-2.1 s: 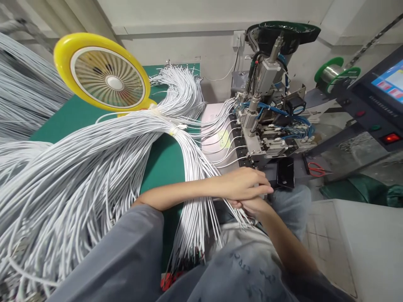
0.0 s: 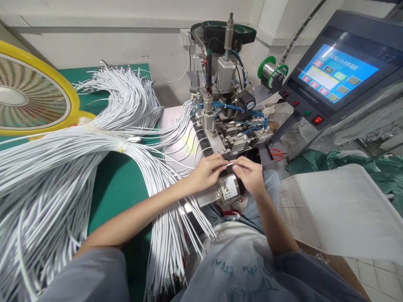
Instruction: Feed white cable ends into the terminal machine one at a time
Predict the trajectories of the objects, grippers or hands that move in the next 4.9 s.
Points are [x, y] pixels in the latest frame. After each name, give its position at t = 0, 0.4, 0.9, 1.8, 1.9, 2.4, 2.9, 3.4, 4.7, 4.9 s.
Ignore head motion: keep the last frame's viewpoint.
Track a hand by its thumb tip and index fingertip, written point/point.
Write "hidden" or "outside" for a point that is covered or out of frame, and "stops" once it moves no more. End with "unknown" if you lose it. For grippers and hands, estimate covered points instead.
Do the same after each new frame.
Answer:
white cable: [229, 164] [230, 166] [230, 166] [229, 167] [229, 167] [229, 167] [229, 168] [225, 165] [220, 167] [183, 169]
left hand: [227, 166]/[232, 167] [228, 169]/[233, 170] [229, 170]/[232, 173] [228, 169]/[231, 172] [229, 169]/[231, 173] [221, 167]/[224, 171] [223, 172]/[221, 174] [215, 172]/[222, 168] [209, 171]/[209, 176] [207, 167]/[208, 169]

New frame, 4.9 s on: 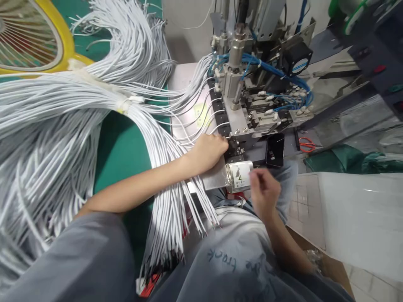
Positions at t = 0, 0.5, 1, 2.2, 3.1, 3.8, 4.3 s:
white cable: [189, 144] [189, 149] [206, 136] stops
white cable: hidden hidden [210, 193] [243, 158] [245, 149] [248, 148] [244, 149]
left hand: [218, 147]/[219, 149] [219, 150]/[220, 156] [245, 169]/[234, 171] [239, 157]/[239, 160] [244, 148]/[241, 153] [246, 151]/[248, 154] [241, 150]/[240, 154]
right hand: [248, 174]/[244, 177] [209, 200]/[208, 207] [216, 199]/[208, 199] [246, 157]/[247, 156] [250, 148]/[243, 147] [250, 147]/[243, 151] [248, 148]/[244, 151]

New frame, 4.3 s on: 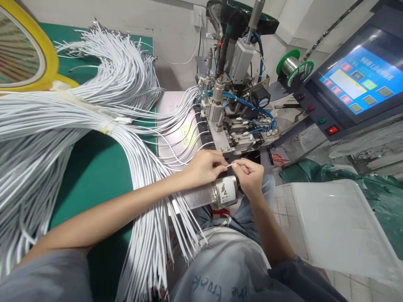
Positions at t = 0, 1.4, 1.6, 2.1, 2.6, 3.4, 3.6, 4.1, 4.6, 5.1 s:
white cable: [229, 165] [225, 165] [226, 166] [222, 166] [223, 168] [197, 153] stops
white cable: hidden hidden hidden hidden hidden [228, 187] [234, 171] stops
left hand: [226, 166]/[226, 169] [215, 170]/[221, 169] [215, 171]/[221, 169] [209, 168]/[208, 173] [206, 169]/[207, 173] [226, 175]/[221, 177] [231, 173]/[231, 172] [231, 171]/[229, 176] [230, 172]/[228, 174] [225, 170]/[228, 173]
right hand: [233, 164]/[229, 167] [228, 165]/[228, 168] [226, 164]/[228, 166] [226, 164]/[230, 169] [232, 169]/[224, 168] [225, 193]/[223, 195] [239, 172]/[239, 170] [237, 168]/[232, 170] [238, 167]/[232, 172] [236, 171]/[234, 174]

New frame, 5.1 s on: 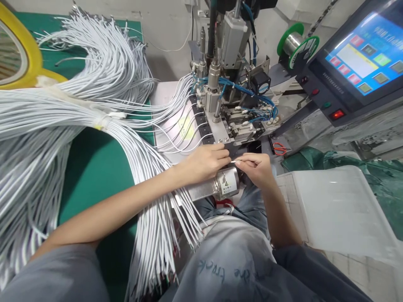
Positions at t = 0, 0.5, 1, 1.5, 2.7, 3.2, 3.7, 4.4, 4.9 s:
white cable: [234, 161] [231, 158] [230, 157] [227, 158] [217, 156] hidden hidden hidden hidden
black smartphone: [254, 148] [254, 148] [254, 148] [254, 148] [254, 148] [254, 148] [254, 148] [265, 144] [270, 150]
left hand: [224, 162]/[228, 164] [227, 159]/[224, 161] [221, 162]/[224, 165] [215, 163]/[220, 163] [200, 160]/[205, 166] [207, 149]/[203, 148] unknown
right hand: [236, 162]/[234, 165] [236, 157]/[234, 167] [235, 156]/[230, 159] [229, 157]/[229, 160] [223, 154]/[225, 160] [257, 192]/[254, 198] [234, 186]/[236, 189] [245, 157]/[258, 144] [247, 157]/[258, 144]

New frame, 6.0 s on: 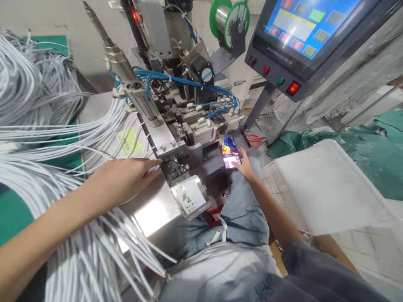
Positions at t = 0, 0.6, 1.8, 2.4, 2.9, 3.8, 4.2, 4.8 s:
left hand: [159, 171]/[157, 166] [158, 170]/[156, 169] [165, 164]/[150, 174] stops
right hand: [232, 162]/[238, 146] [237, 158]/[233, 152] [239, 149]/[234, 145] stops

